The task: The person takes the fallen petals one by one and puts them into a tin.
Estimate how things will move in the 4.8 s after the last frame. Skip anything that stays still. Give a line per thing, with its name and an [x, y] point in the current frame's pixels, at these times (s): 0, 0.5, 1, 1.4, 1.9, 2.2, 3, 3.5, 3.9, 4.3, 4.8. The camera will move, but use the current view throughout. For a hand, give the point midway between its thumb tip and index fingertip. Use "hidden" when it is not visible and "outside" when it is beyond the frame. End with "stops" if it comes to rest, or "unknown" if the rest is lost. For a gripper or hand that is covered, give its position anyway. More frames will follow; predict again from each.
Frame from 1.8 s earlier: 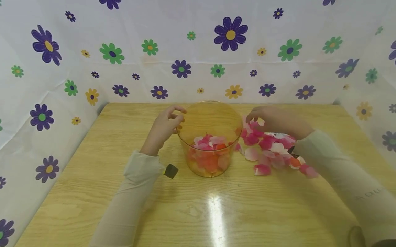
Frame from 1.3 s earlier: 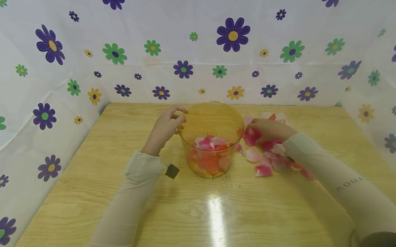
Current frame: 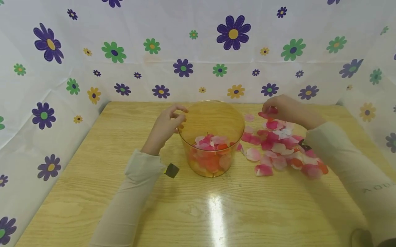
small bunch of deep pink petals: [269, 113] [240, 102] [218, 141] [218, 141] [218, 141] [218, 141] hidden hidden hidden hidden hidden
small bunch of light and dark pink petals: hidden hidden hidden hidden [270, 138] [267, 137] [266, 137] [270, 121] [250, 94] [214, 116] [214, 141]
right hand: [254, 117] [228, 108] [213, 123] [220, 120] [247, 130] [253, 139] [253, 141] [257, 126] [238, 106] [207, 124] [215, 120]

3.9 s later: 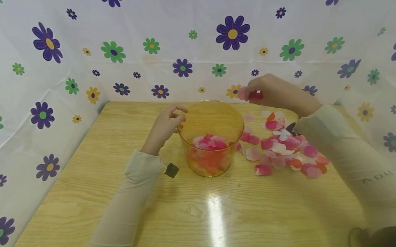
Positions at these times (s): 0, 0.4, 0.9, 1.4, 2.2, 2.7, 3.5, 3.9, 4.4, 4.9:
small bunch of light and dark pink petals: [249, 94] [213, 116] [213, 141] [213, 141] hidden hidden hidden hidden hidden hidden
small bunch of rose pink petals: [250, 139] [250, 139] [250, 139] [250, 139] [249, 137] [252, 135] [233, 106] [209, 137] [209, 137] hidden
right hand: [238, 106] [207, 124] [214, 120] [233, 130] [237, 139] [241, 135] [224, 107] [211, 121] [220, 120] [249, 137]

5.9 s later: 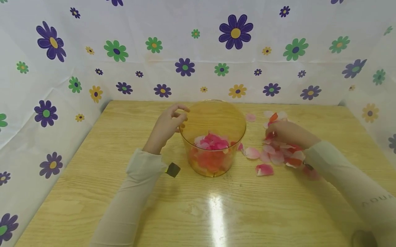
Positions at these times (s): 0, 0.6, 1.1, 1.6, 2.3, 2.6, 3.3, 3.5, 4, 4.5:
deep pink fabric petal: [270, 136] [274, 125] [272, 107] [271, 128] [248, 138] [250, 138] [240, 126] stops
white fabric petal: hidden hidden hidden [263, 142] [258, 142] [258, 141] [254, 101] [229, 109] [222, 138] [222, 138]
right hand: [257, 140] [260, 129] [259, 115] [256, 134] [246, 142] [246, 142] [241, 109] [223, 112] [228, 118] [250, 143]

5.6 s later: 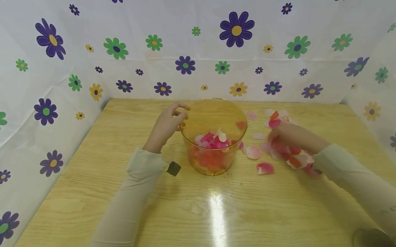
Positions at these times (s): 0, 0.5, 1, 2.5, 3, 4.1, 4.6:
small bunch of red and pale pink petals: [277, 143] [279, 136] [282, 125] [210, 141] stops
right hand: [259, 142] [264, 135] [265, 129] [229, 116] [259, 136] unknown

